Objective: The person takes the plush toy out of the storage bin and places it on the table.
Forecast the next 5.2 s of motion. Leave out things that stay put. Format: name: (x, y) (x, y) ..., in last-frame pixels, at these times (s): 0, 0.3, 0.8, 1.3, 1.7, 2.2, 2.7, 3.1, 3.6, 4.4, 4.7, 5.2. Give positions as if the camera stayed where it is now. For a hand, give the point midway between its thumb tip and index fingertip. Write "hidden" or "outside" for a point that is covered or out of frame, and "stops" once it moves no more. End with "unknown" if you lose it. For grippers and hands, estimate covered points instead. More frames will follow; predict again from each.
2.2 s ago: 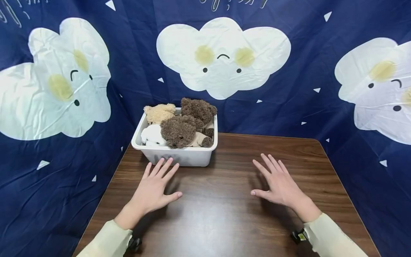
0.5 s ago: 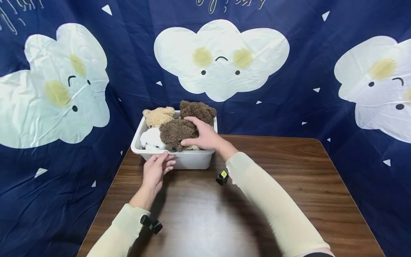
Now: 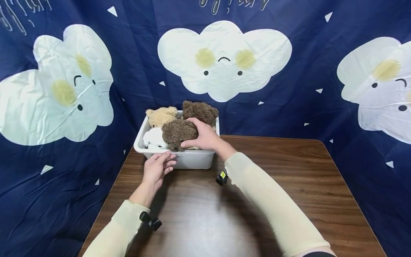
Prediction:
dark brown teddy bear in beige shirt: (182, 136) (181, 137) (182, 135) (180, 137) (178, 136) (181, 134) (187, 128) (193, 117) (232, 97) (257, 115) (254, 125) (249, 129)
right hand: (178, 131) (176, 131) (179, 127) (178, 128) (175, 131) (178, 129) (188, 115) (202, 99) (248, 72) (265, 97) (260, 108) (256, 115)

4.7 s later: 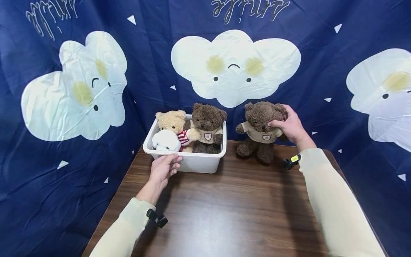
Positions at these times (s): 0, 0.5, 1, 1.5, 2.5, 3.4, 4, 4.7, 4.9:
dark brown teddy bear in beige shirt: (261, 131) (256, 132) (256, 137) stops
right hand: (268, 114) (264, 121) (265, 128) (266, 124) (267, 112) (213, 113) (205, 115) stops

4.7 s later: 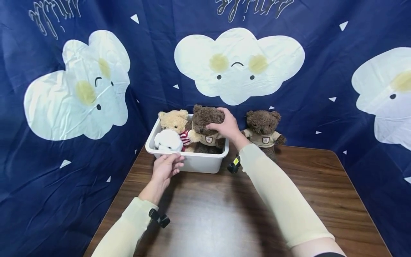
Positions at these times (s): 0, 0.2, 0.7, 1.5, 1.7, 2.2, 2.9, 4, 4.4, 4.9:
dark brown teddy bear in beige shirt: (207, 132) (207, 132) (208, 128) (219, 115) (227, 110) (258, 115) (300, 133) (301, 145) stops
right hand: (207, 116) (207, 115) (210, 110) (231, 92) (240, 87) (274, 90) (315, 113) (309, 129) (308, 130) (312, 128)

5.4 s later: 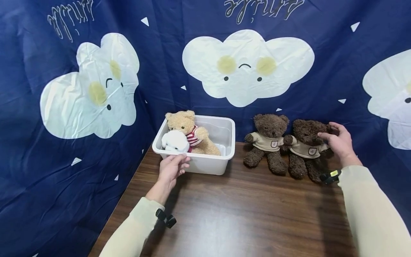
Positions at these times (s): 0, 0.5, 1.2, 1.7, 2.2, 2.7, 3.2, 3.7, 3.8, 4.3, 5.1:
white plush dog in red jacket: (175, 142) (175, 142) (175, 142) (175, 142) (174, 141) (174, 142) (176, 141) (179, 136) (179, 136) (179, 133) (192, 127)
right hand: (320, 126) (288, 117) (211, 121) (180, 130) (172, 137) (171, 139) (173, 139) (178, 130) (177, 129) (178, 123) (194, 112)

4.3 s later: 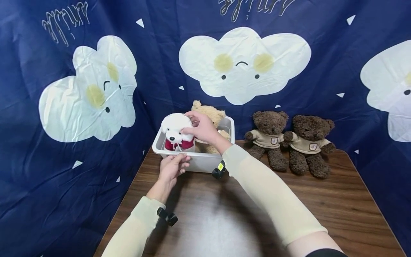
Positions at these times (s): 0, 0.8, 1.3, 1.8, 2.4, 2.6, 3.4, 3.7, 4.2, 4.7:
white plush dog in red jacket: (178, 133) (190, 127) (225, 123) (260, 136) (267, 160) (268, 166) (268, 172) (267, 173) (256, 175) (256, 175)
right hand: (177, 123) (192, 111) (230, 108) (267, 123) (273, 150) (274, 155) (274, 164) (273, 165) (263, 149) (222, 127)

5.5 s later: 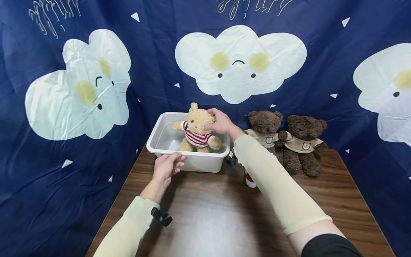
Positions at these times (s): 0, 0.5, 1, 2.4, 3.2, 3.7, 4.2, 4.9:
tan teddy bear in striped sweater: (198, 131) (195, 132) (193, 135) (205, 120) (256, 101) (296, 120) (316, 147) (311, 171)
right hand: (199, 119) (197, 120) (196, 122) (211, 104) (275, 84) (316, 106) (333, 132) (322, 153)

